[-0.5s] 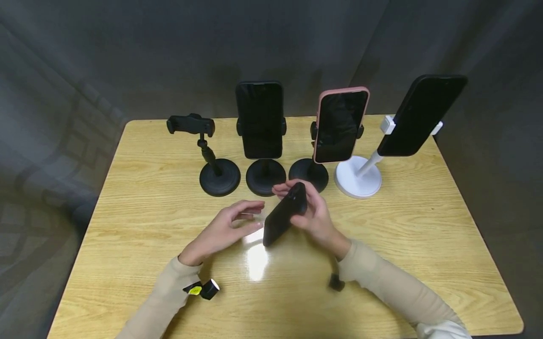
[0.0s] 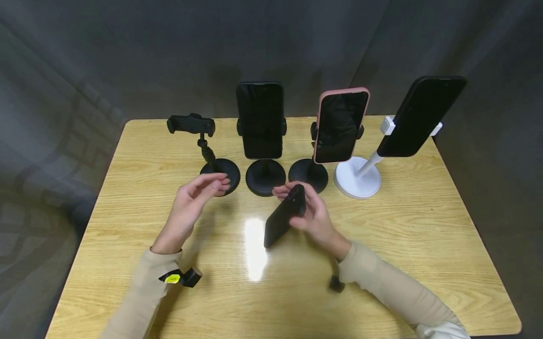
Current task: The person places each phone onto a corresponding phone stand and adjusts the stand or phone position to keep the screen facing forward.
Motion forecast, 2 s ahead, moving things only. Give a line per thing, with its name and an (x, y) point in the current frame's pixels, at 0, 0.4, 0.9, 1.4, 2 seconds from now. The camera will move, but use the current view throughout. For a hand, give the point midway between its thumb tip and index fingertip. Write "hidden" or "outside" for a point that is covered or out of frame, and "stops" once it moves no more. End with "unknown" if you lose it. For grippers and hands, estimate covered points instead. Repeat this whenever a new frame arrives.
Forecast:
black smartphone: (284, 216) (284, 217) (284, 219) (277, 221) (257, 205)
left hand: (224, 179) (193, 155) (178, 141) (172, 123) (173, 116)
right hand: (290, 202) (289, 204) (289, 206) (274, 212) (248, 205)

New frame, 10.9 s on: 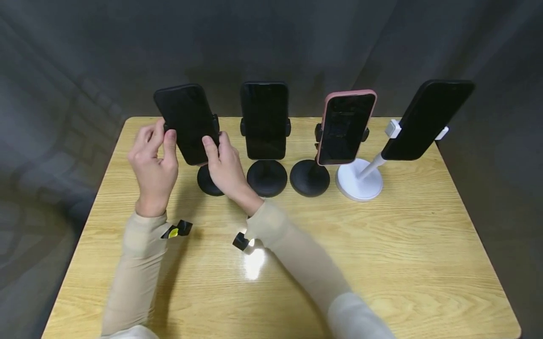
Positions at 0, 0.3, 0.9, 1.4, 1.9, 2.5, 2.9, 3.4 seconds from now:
right hand: (205, 138) (207, 138) (211, 133) (210, 122) (209, 127) stops

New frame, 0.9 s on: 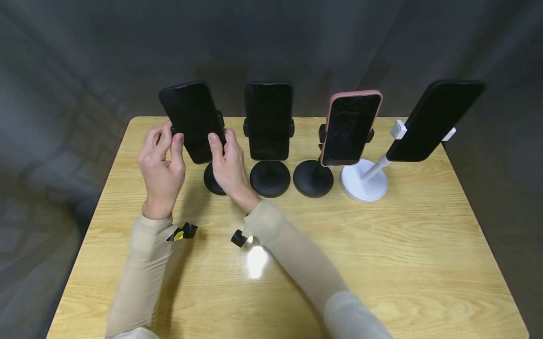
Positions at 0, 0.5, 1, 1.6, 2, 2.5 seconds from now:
right hand: (214, 133) (213, 122) (212, 127) stops

